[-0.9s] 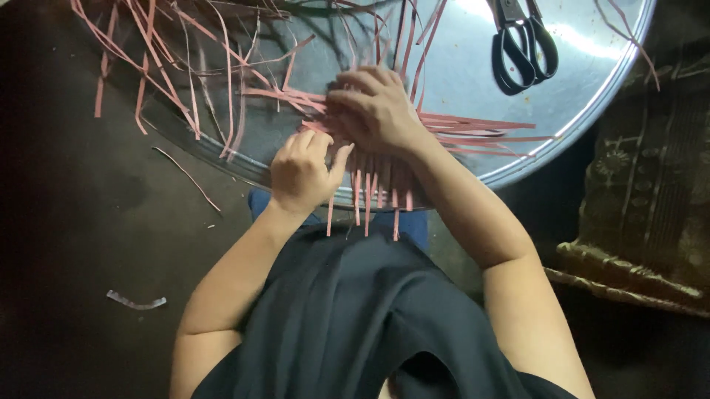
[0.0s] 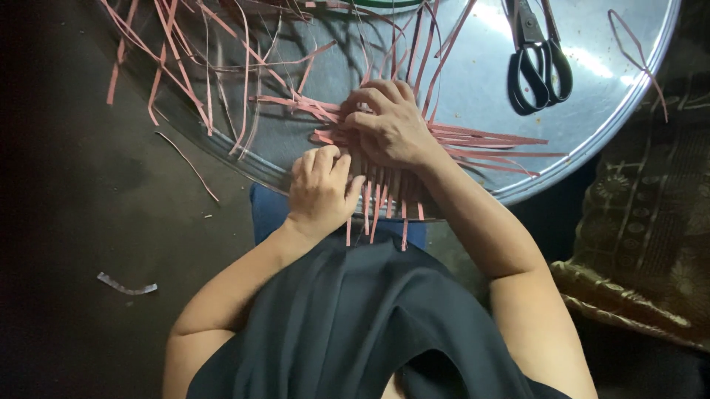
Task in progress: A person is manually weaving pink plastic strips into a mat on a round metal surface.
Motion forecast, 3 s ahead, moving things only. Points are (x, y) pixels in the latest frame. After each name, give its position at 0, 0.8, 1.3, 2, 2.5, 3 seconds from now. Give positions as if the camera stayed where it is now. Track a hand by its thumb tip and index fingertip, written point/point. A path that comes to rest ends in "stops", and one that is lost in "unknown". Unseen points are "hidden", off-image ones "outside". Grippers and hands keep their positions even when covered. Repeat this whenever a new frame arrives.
left hand: (360, 178)/(346, 159) (362, 178)/(353, 159) (265, 96)/(265, 115) unknown
right hand: (360, 130)/(347, 128) (365, 136)/(352, 129) (442, 82)/(438, 72) (474, 62)/(474, 56) (494, 59)/(498, 52) (497, 70)/(512, 51)

